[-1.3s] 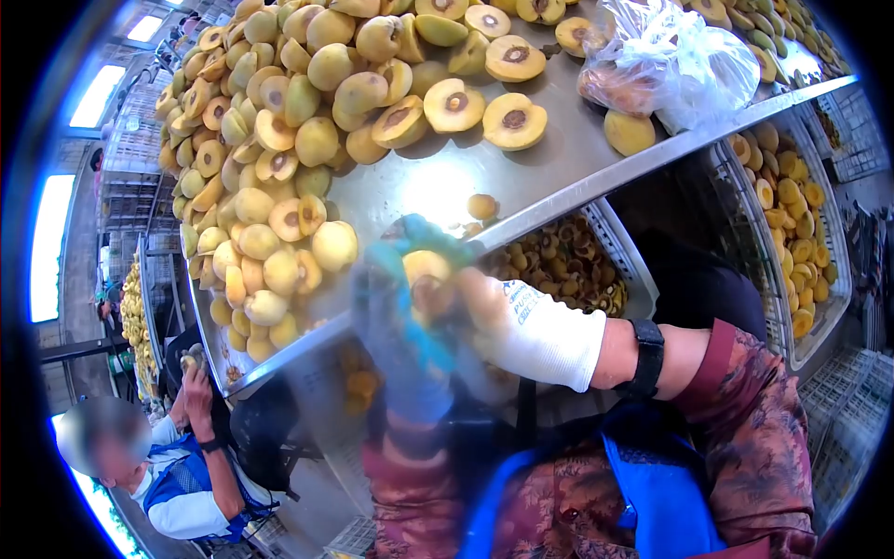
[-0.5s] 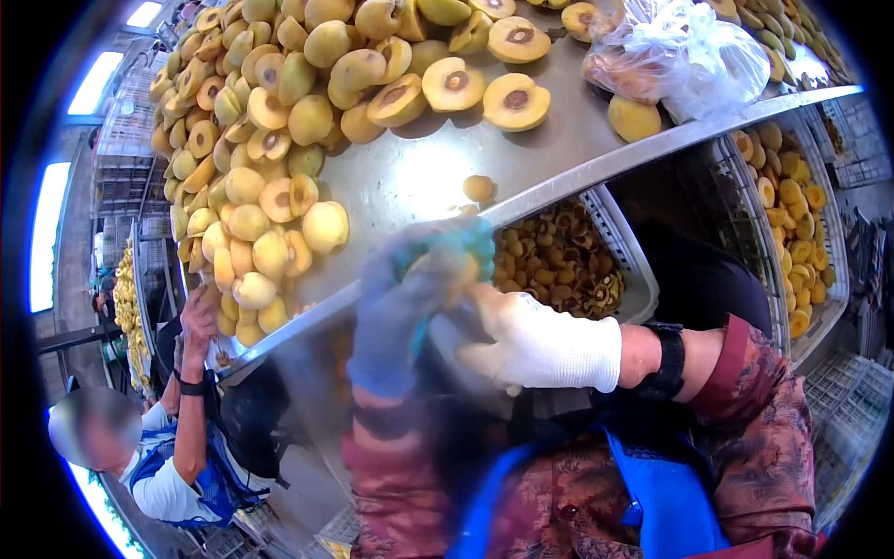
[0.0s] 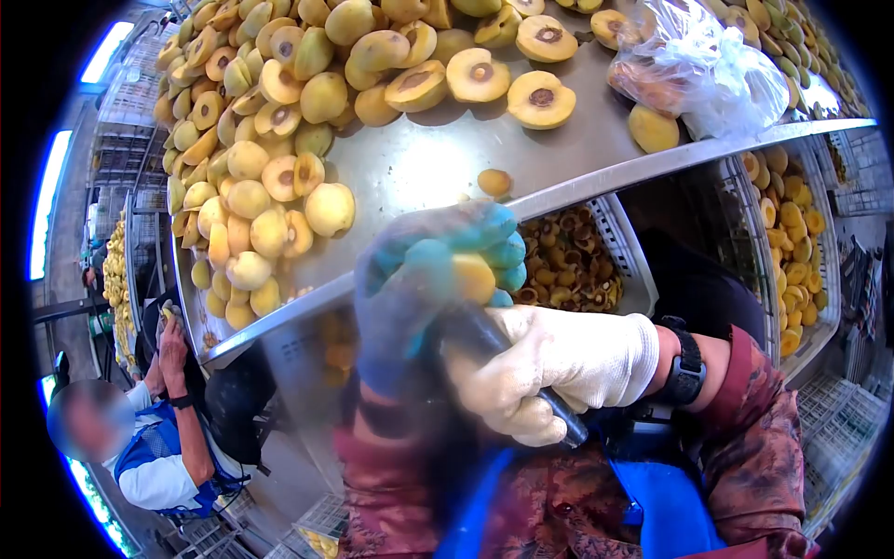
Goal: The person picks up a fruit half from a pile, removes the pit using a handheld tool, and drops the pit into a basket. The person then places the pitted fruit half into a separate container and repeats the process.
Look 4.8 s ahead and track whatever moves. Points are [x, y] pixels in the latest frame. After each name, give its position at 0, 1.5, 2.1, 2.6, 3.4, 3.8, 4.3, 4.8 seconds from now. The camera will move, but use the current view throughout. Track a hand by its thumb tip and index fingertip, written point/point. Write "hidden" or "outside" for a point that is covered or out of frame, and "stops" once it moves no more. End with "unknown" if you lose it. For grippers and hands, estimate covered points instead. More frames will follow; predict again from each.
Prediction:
black-handled pitting tool: [492, 349] hidden hidden [483, 278] [489, 266] [495, 253] [480, 244] [474, 254]
yellow peach half: [468, 278] [297, 300] hidden hidden hidden hidden hidden hidden
yellow peach half: [328, 208] [328, 208] [333, 200] [321, 205] [444, 258] [424, 226] [414, 227] [425, 241]
left hand: [405, 260]/[470, 229] [231, 282]/[285, 236] [347, 221]/[320, 186] [293, 188]/[307, 164] [382, 214]/[452, 213] [312, 210]/[414, 110] [295, 202]/[404, 148] [327, 231]/[415, 172]
right hand: [477, 399]/[495, 398] [545, 290]/[535, 276] [520, 307]/[516, 278] [473, 318]/[470, 267] [513, 272]/[507, 253] [458, 308]/[474, 229] [470, 277]/[482, 224] [469, 252]/[463, 264]

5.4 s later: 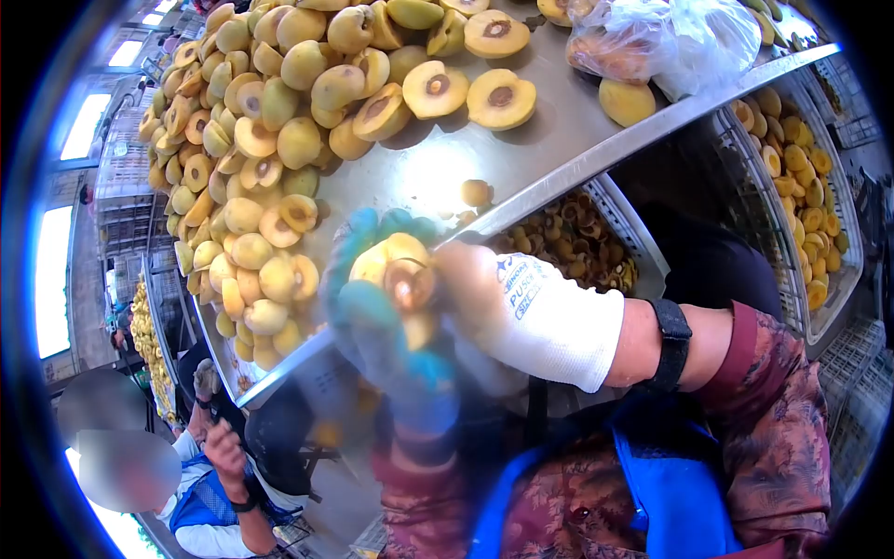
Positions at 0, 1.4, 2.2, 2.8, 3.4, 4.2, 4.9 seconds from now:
black-handled pitting tool: [439, 296] [465, 344] [482, 363] [446, 402] [472, 327] [473, 267] hidden
yellow peach half: [397, 282] [436, 292] [437, 299] [417, 330] [419, 280] [378, 298] hidden
left hand: [345, 299]/[356, 235] [413, 288]/[442, 243] [461, 309]/[469, 269] [327, 362]/[424, 257] [330, 276]/[400, 221] [297, 276]/[353, 229] [349, 126]/[319, 115]
right hand: [439, 258]/[442, 303] [458, 378]/[464, 345] [467, 405]/[479, 389] [444, 455]/[472, 459] [474, 363]/[456, 308] [497, 290]/[476, 255] [528, 335]/[500, 306]

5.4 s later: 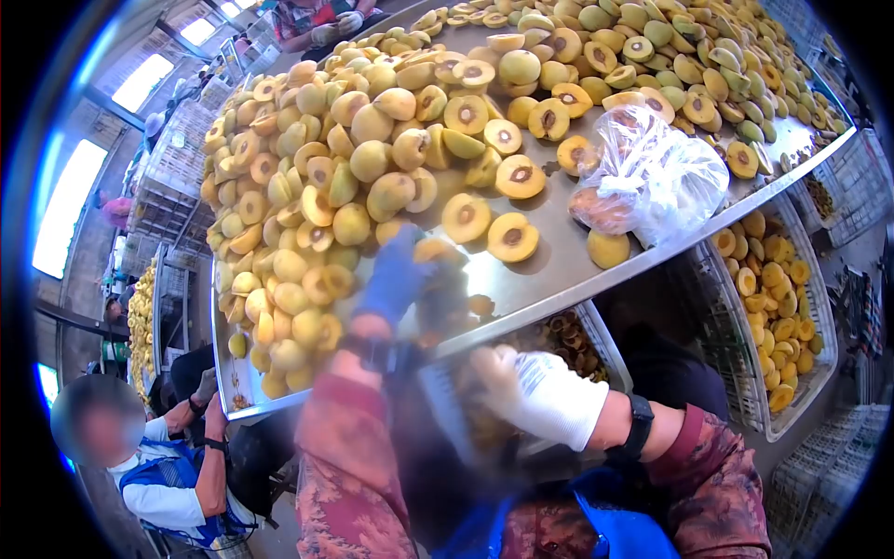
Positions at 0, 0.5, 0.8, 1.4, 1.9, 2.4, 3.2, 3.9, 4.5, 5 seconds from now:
black-handled pitting tool: hidden [455, 359] [454, 359] [457, 378] [465, 385] [468, 407] [476, 433] hidden hidden hidden
yellow peach half: [434, 253] [422, 348] [425, 351] [430, 361] [438, 353] [450, 367] [451, 383] [401, 351] hidden hidden
left hand: [433, 266]/[422, 240] [363, 330]/[416, 303] [369, 339]/[410, 304] [401, 353]/[411, 314] [395, 351]/[423, 302] [454, 373]/[464, 334] [460, 394]/[477, 361] [333, 336]/[392, 302] [389, 219]/[360, 160] [455, 115]/[439, 104]
right hand: [485, 391]/[481, 372] [448, 384]/[461, 355] [446, 381]/[460, 354] [461, 370]/[451, 394] [453, 411]/[452, 380] [463, 428]/[477, 408] [458, 456]/[480, 460] [503, 403]/[495, 390] [507, 428]/[499, 409] [505, 351]/[504, 337]

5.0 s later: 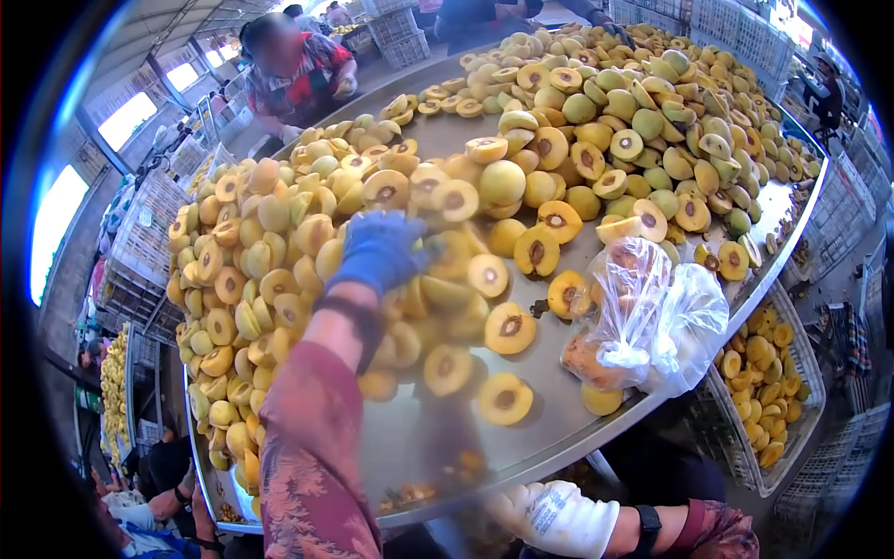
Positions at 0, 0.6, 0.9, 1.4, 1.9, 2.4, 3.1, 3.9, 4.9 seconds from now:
black-handled pitting tool: hidden [537, 472] [571, 424] [581, 432] [626, 431] [592, 461] [540, 500] [448, 539] [447, 544]
yellow peach half: hidden hidden hidden hidden hidden hidden [354, 318] [409, 545] [415, 543]
left hand: [435, 254]/[416, 236] [391, 352]/[385, 315] [511, 133]/[491, 104] [503, 248]/[486, 237] [430, 340]/[439, 300] [551, 160]/[566, 148] [348, 317]/[349, 284] [349, 546]/[383, 502] [397, 550]/[388, 504]
right hand: [510, 519]/[507, 507] [547, 487]/[537, 458] [567, 444]/[557, 405] [575, 452]/[568, 407] [619, 451]/[609, 413] [611, 448]/[603, 411] [522, 528]/[518, 491] outside/[446, 528] outside/[450, 543]

